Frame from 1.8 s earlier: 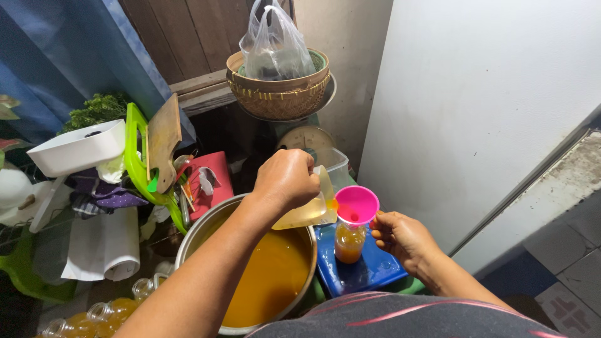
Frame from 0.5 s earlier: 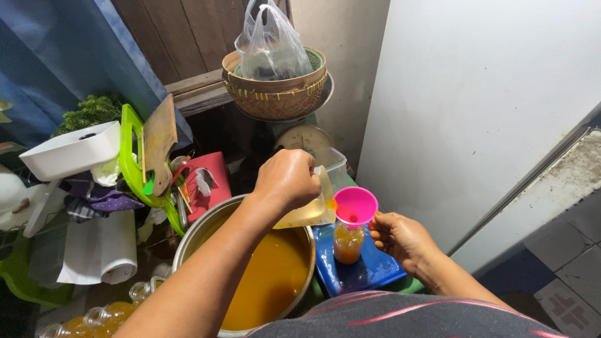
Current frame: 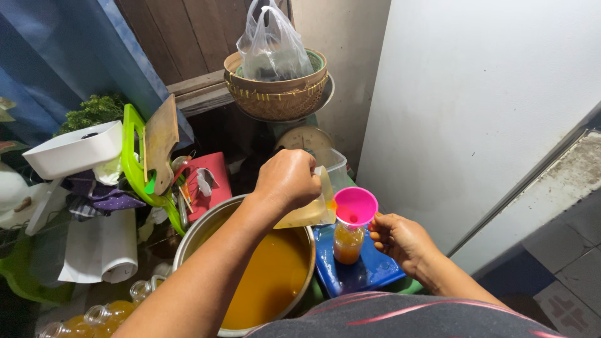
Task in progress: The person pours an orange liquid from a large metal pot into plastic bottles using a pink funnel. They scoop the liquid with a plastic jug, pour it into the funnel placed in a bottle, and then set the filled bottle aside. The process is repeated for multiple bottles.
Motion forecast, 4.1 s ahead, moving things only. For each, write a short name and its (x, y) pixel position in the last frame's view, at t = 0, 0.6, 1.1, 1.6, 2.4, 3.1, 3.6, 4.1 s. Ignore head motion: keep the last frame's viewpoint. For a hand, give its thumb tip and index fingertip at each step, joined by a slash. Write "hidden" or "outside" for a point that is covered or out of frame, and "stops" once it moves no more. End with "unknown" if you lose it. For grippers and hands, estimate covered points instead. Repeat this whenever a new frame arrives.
left hand: (309, 179)/(308, 180) (310, 177)/(308, 181) (313, 176)/(310, 180) (313, 176)/(312, 179) (317, 175)/(315, 177) (320, 173)/(319, 175) (321, 173)/(322, 174) (325, 173)/(324, 172)

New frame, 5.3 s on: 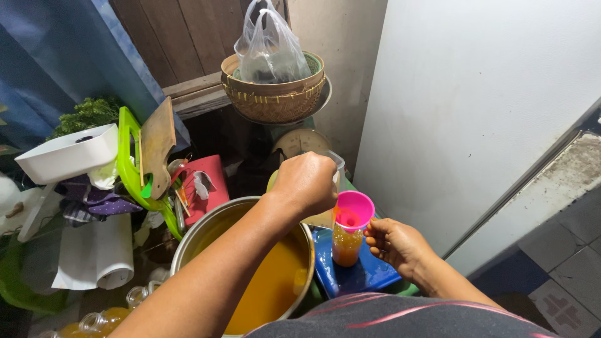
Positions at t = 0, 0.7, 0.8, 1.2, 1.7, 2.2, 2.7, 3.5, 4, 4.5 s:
translucent plastic jug: (307, 198) (308, 196) (309, 195) (316, 209) (245, 250) (232, 266) (243, 285) (269, 221) (296, 198) (311, 199)
left hand: (324, 184)/(324, 183) (332, 185)/(332, 185) (333, 187)/(332, 185) (316, 185)/(312, 188) (236, 237)/(232, 243) (246, 270)/(249, 269) (260, 282)/(260, 281) (258, 199)/(251, 204) (301, 172)/(289, 176) (318, 174)/(311, 176)
right hand: (373, 220)/(371, 228) (370, 223)/(369, 231) (370, 223)/(369, 231) (370, 226)/(367, 237) (302, 285)/(295, 266) (296, 301)/(292, 287) (297, 302)/(293, 288) (351, 243)/(351, 256) (381, 218)/(383, 226) (383, 220)/(382, 217)

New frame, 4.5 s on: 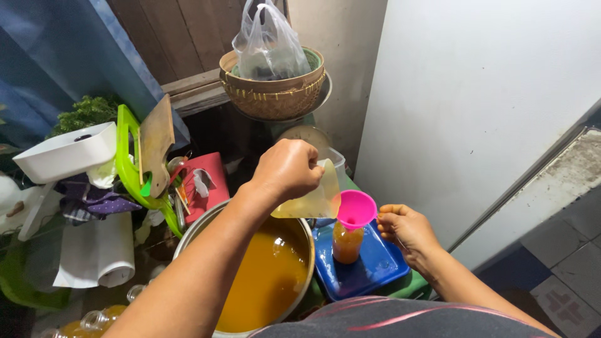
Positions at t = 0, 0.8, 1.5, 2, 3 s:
translucent plastic jug: (310, 194) (316, 190) (318, 185) (318, 184) (316, 174)
left hand: (317, 169)/(309, 171) (326, 167)/(336, 164) (333, 170)/(341, 164) (339, 167)/(343, 166) (342, 183)/(344, 183)

